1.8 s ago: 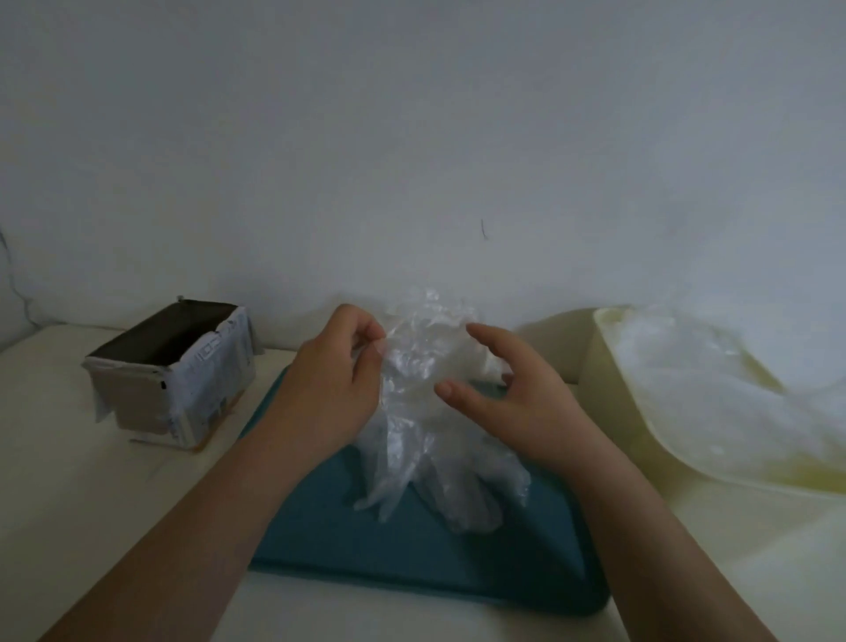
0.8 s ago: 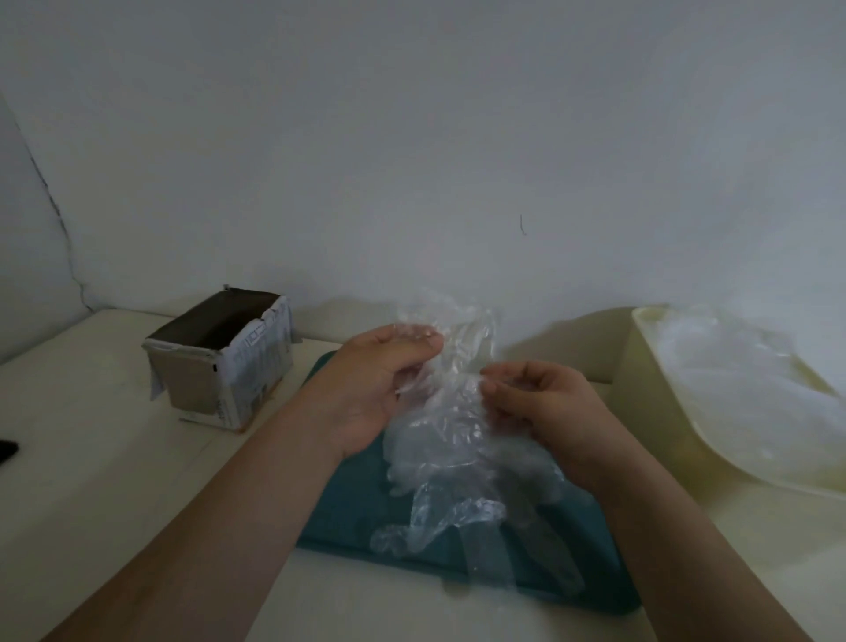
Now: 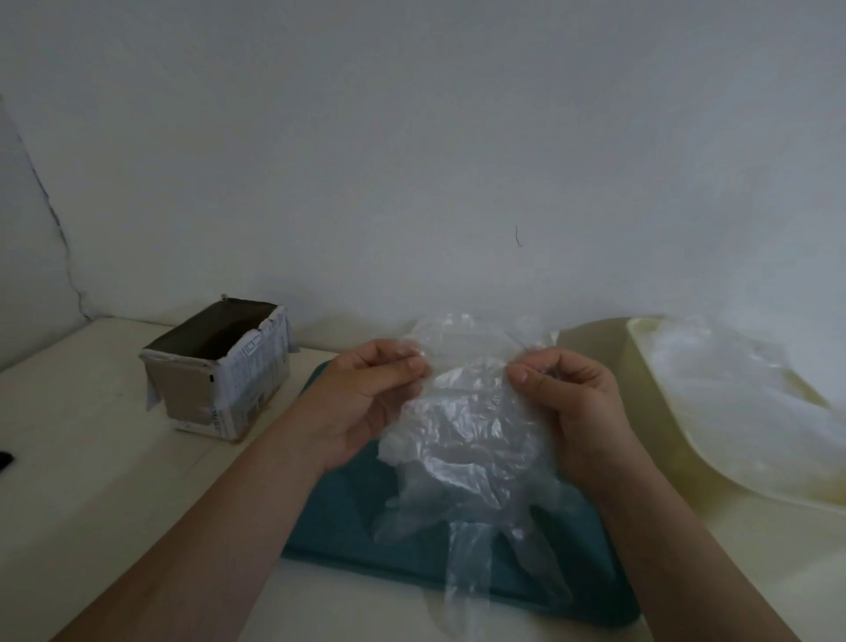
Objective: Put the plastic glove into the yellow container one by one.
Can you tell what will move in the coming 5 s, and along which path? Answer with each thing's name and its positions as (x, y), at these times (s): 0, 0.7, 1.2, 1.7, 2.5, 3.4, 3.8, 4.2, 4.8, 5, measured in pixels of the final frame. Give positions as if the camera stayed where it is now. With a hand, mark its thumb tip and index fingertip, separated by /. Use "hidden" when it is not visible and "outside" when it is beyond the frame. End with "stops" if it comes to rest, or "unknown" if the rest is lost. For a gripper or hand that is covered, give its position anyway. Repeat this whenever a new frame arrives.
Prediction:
clear plastic glove: (469, 443) (478, 454) (492, 469) (511, 493) (682, 451) (754, 463) (766, 437) (705, 397) (736, 381) hidden
clear plastic glove: hidden hidden hidden hidden hidden hidden hidden (728, 574) (635, 530) (698, 486)
left hand: (424, 366)/(420, 354) (418, 348)/(436, 376) (379, 302)/(363, 332) (476, 347)/(471, 353) (665, 310)/(634, 349) (673, 336)/(685, 364) (618, 261)/(624, 270) (713, 479)/(645, 437) (637, 497)/(631, 486) (674, 441)/(656, 414)
right hand: (509, 382)/(518, 379) (508, 402)/(518, 389) (511, 419)/(519, 421) (471, 413)/(471, 402) (684, 314)/(689, 326) (781, 302)/(777, 312) (829, 299)/(826, 308) (716, 328)/(713, 328) (696, 412)/(692, 377) (699, 391)/(687, 373)

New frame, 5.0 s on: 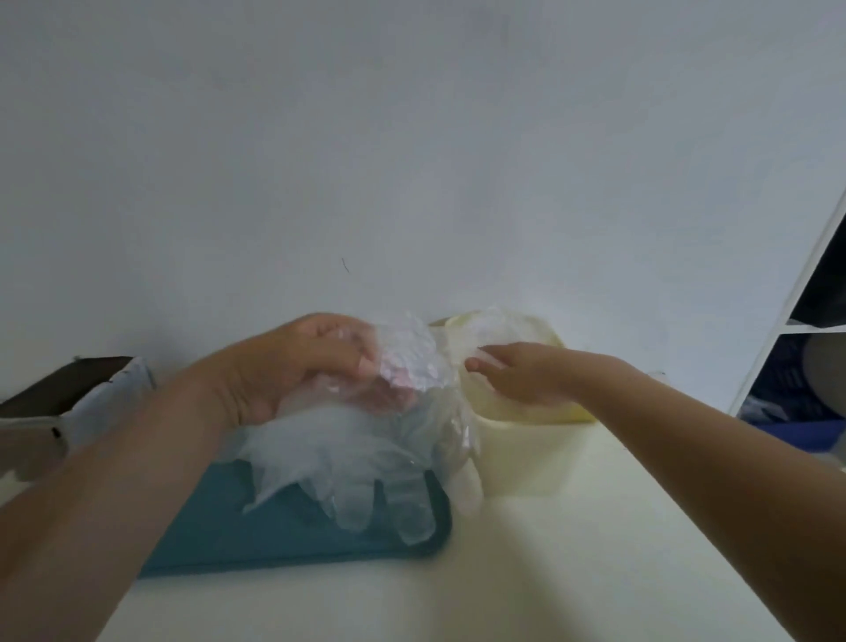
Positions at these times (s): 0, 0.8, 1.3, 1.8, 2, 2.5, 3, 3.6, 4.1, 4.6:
clear plastic glove: (390, 417) (515, 377) (498, 381) (500, 364) (527, 394) hidden hidden hidden hidden hidden
clear plastic glove: hidden hidden hidden hidden hidden (320, 450) (305, 443) (305, 422) (288, 432) (291, 455)
left hand: (378, 391)/(387, 378) (492, 338)/(495, 322) (457, 333)/(463, 327) (482, 392)/(474, 410) (478, 395)/(469, 411) (306, 395)/(322, 398) (270, 417)/(254, 421) (220, 354)/(231, 356) (283, 390)/(276, 370) (278, 400)/(279, 398)
right hand: (467, 360)/(479, 350) (628, 310)/(620, 287) (453, 362)/(456, 347) (481, 412)/(472, 386) (502, 375)/(482, 347) (329, 394)/(316, 376) (321, 428)/(342, 403) (371, 389)/(377, 409) (299, 377)/(317, 369) (317, 388)/(317, 363)

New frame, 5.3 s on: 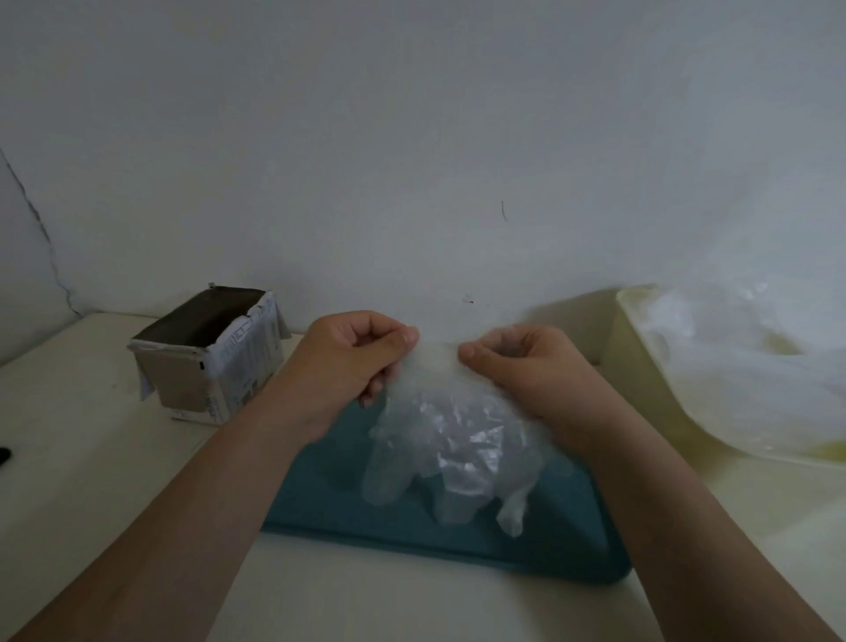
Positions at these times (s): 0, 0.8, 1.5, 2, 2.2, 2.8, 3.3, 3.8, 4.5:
clear plastic glove: (456, 430) (501, 464) (483, 441) (470, 441) (463, 435) (464, 422) (465, 423) (463, 423) (792, 340)
left hand: (410, 335)/(409, 347) (433, 402)/(433, 410) (416, 352)/(415, 365) (378, 320)/(384, 328) (409, 318)/(406, 328) (442, 318)/(462, 343) (420, 306)/(440, 328) (414, 324)/(431, 330) (577, 269)/(581, 255)
right hand: (462, 348)/(468, 369) (491, 398)/(502, 409) (504, 374)/(537, 394) (470, 385)/(501, 409) (460, 372)/(466, 389) (482, 349)/(478, 363) (474, 370)/(473, 379) (463, 359)/(477, 386) (807, 207)/(792, 254)

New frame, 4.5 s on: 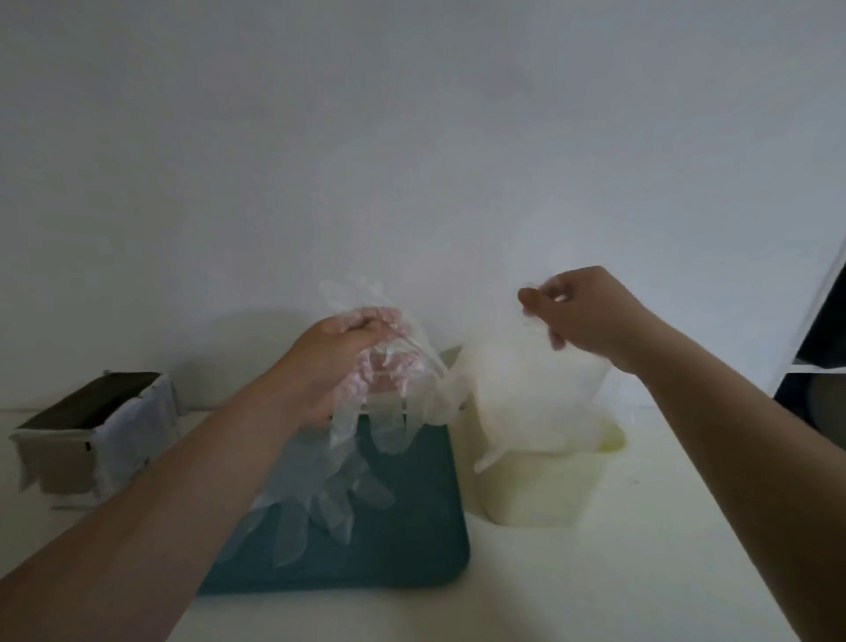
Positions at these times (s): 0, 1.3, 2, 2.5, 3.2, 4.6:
clear plastic glove: (535, 371) (542, 420) hidden hidden hidden hidden
clear plastic glove: (390, 371) (513, 389) (520, 414) (526, 400) hidden hidden
clear plastic glove: (311, 490) (311, 490) (311, 490) (311, 490) (308, 489) (335, 488)
left hand: (395, 335)/(403, 324) (487, 353)/(486, 334) (499, 391)/(471, 424) (307, 441)/(317, 433) (301, 425)/(294, 417) (295, 424)/(280, 415)
right hand: (526, 286)/(529, 314) (492, 388)/(492, 357) (491, 418)/(488, 403) (343, 437)/(335, 418) (318, 443)/(338, 428) (330, 436)/(341, 434)

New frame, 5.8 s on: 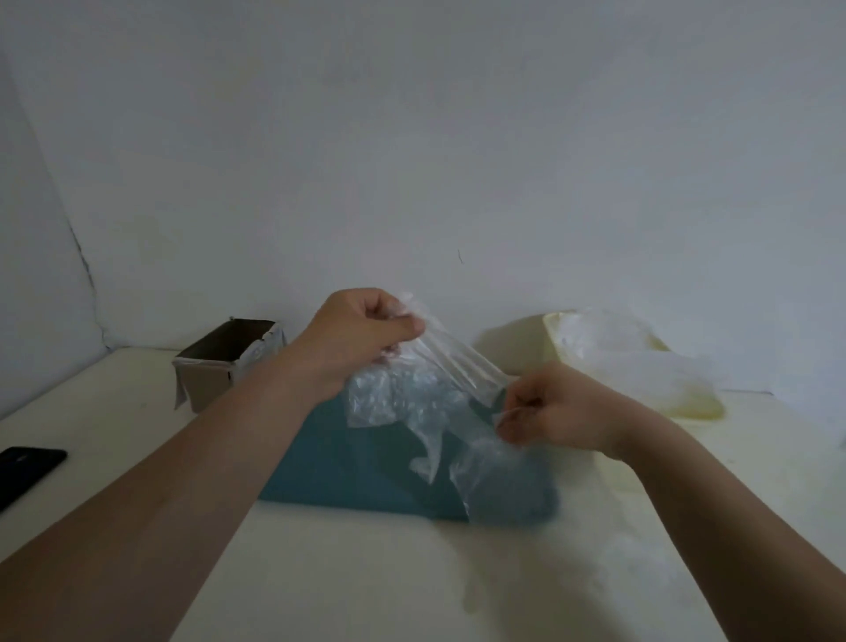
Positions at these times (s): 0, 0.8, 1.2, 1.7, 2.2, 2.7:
clear plastic glove: (529, 496) (593, 463) (657, 363) (645, 373) hidden hidden
clear plastic glove: (410, 377) (501, 339) (506, 335) (590, 306) (627, 364) (600, 365)
left hand: (422, 328)/(402, 326) (513, 286)/(504, 282) (518, 283)/(512, 278) (638, 222)/(616, 229) (636, 321)/(615, 313) (583, 340)/(576, 338)
right hand: (504, 429)/(514, 438) (547, 391)/(530, 392) (623, 289)/(622, 304) (607, 318)/(609, 311) (687, 255)/(660, 255) (576, 393)/(567, 359)

